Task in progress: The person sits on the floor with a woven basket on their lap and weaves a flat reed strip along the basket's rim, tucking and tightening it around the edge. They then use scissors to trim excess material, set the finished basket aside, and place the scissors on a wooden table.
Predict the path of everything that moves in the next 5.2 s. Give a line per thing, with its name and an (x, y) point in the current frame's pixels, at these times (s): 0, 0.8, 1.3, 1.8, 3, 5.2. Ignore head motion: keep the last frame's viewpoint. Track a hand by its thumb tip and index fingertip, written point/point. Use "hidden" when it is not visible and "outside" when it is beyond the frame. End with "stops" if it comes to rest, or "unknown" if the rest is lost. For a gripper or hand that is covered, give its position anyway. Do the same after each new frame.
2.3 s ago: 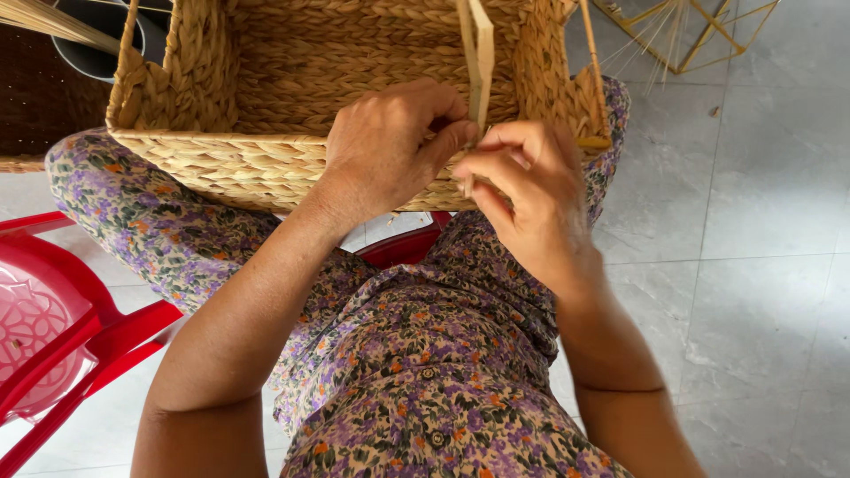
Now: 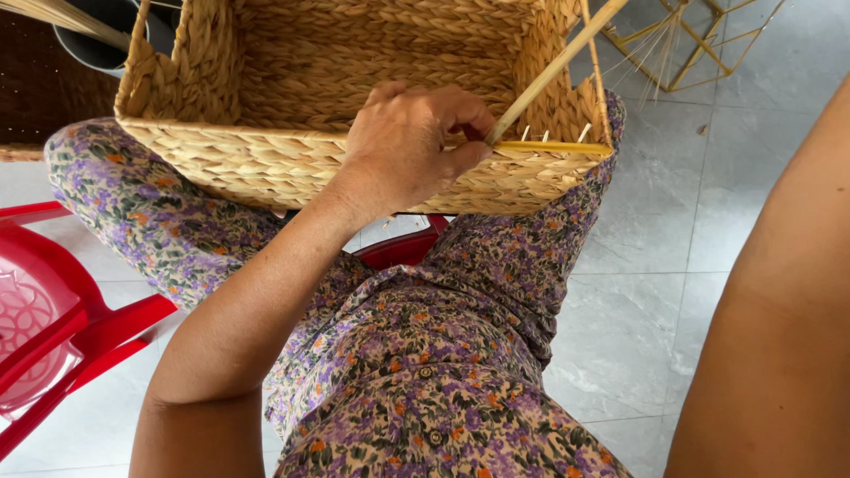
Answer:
flat pale reed strip: hidden hidden (529, 63) (516, 74) (537, 292) hidden
left hand: (485, 153)/(483, 138) (488, 160)/(475, 138) (483, 162)/(470, 137) (478, 145)/(467, 132) (479, 132)/(468, 130) (488, 136)/(471, 136)

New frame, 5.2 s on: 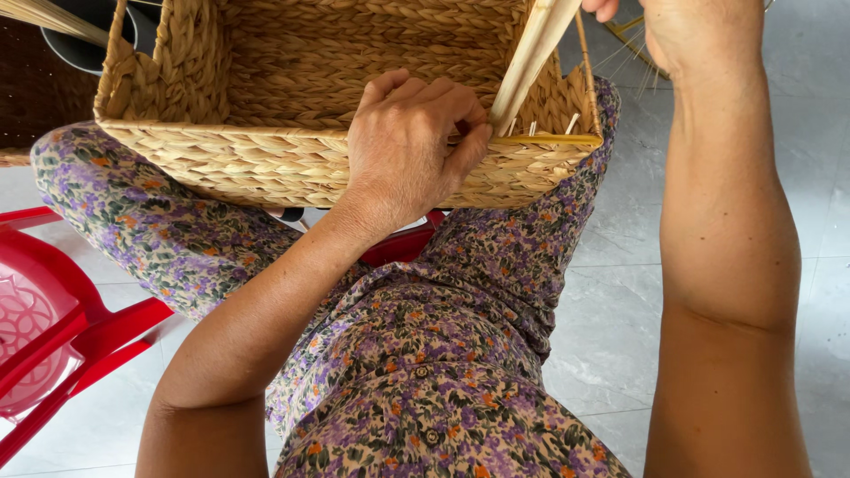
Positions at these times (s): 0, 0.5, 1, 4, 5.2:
flat pale reed strip: hidden hidden (508, 65) (550, 56) (507, 85)
left hand: (481, 128)/(464, 129) (486, 158)/(469, 136) (480, 161)/(463, 128) (493, 136)/(485, 129) (488, 131)/(483, 122)

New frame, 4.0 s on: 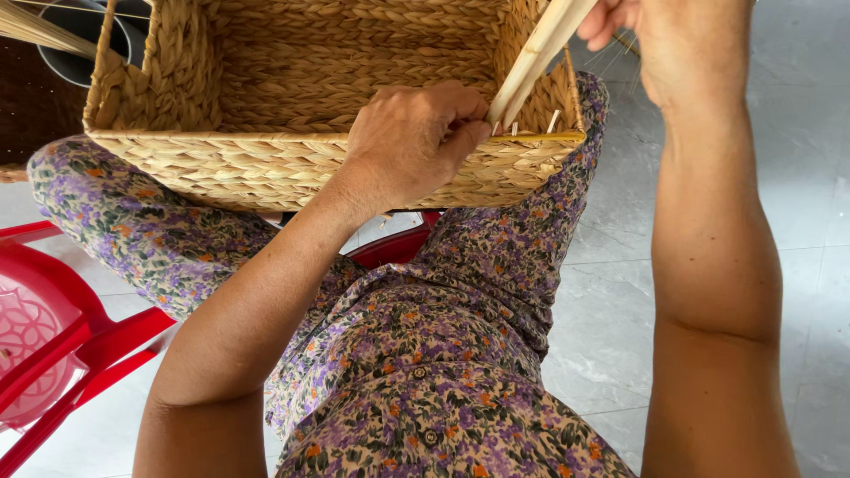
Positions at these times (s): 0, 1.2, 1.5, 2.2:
flat pale reed strip: (539, 53) (496, 83) (502, 92) (607, 288)
left hand: (485, 135)/(476, 127) (479, 129)/(475, 121) (485, 121)/(470, 119) (485, 115)/(463, 109)
right hand: outside (569, 73)/(573, 29) (503, 170)/(503, 155) (569, 221)/(558, 202)

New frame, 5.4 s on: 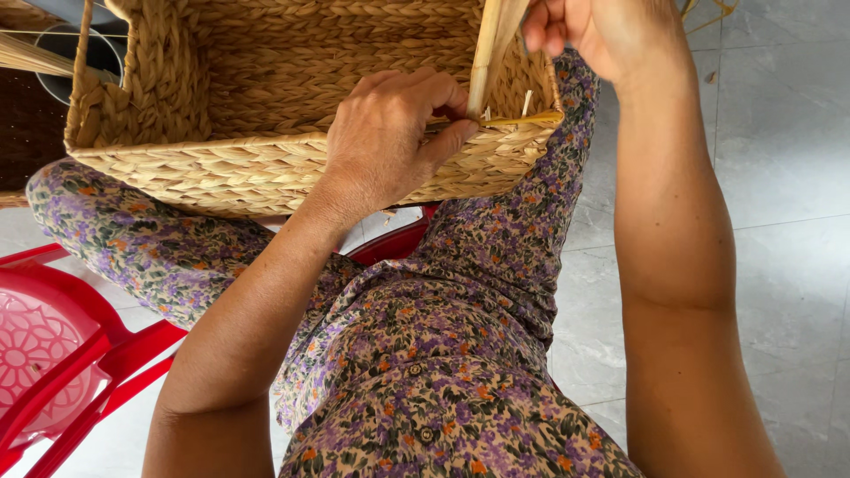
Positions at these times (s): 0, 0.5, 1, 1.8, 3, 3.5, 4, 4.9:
flat pale reed strip: (493, 42) (489, 54) (484, 58) (563, 287) hidden hidden (538, 49) (510, 59)
left hand: (468, 128)/(452, 116) (463, 141)/(454, 109) (470, 125)/(453, 114) (477, 116)/(455, 119) (478, 129)/(465, 127) (471, 126)/(466, 126) (483, 146)/(460, 129) (483, 151)/(458, 124)
right hand: outside/(528, 4) (508, 18)/(506, 25) (495, 83)/(492, 69) (563, 257)/(574, 229) unknown

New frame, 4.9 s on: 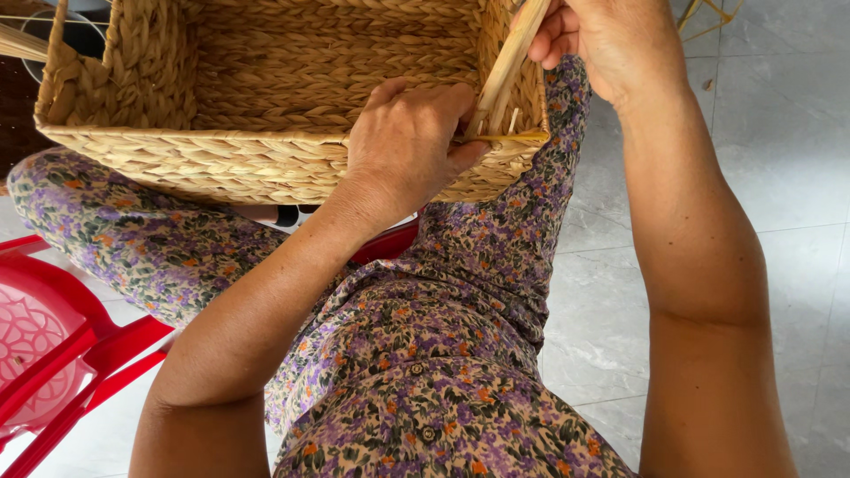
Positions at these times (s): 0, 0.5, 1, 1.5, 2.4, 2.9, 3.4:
flat pale reed strip: (511, 56) (507, 59) (504, 58) (499, 60) (489, 60) (505, 64) (424, 242)
left hand: (481, 148)/(456, 120) (475, 149)/(457, 114) (481, 150)/(468, 116) (476, 152)/(458, 122) (467, 139)/(466, 118) (473, 120)/(459, 119) (472, 118)/(454, 122)
right hand: outside/(540, 1) outside/(527, 14) (531, 10)/(519, 22) (517, 17)/(510, 25) (496, 65)/(491, 57) (490, 172)/(495, 165) (480, 198)/(487, 167)

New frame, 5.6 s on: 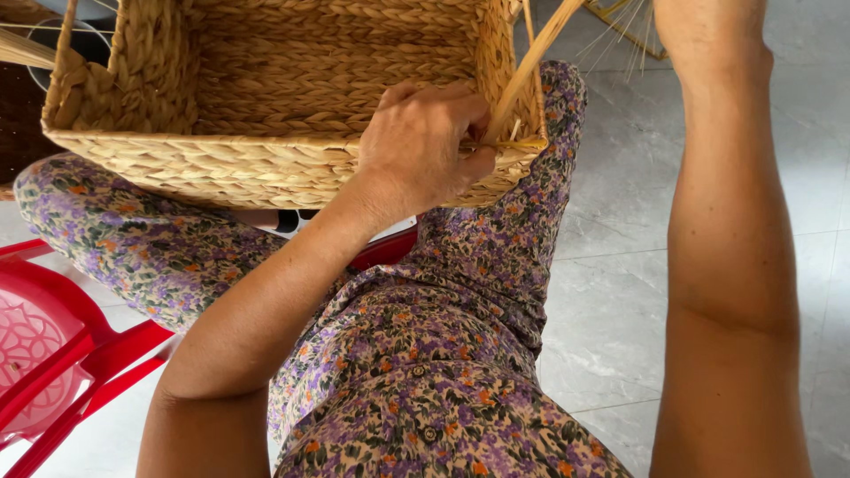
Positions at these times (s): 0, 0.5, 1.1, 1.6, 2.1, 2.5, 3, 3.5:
left hand: (485, 158)/(469, 141) (471, 160)/(461, 144) (474, 154)/(457, 137) (465, 163)/(453, 134) (468, 161)/(459, 129) (467, 161)/(457, 128) stops

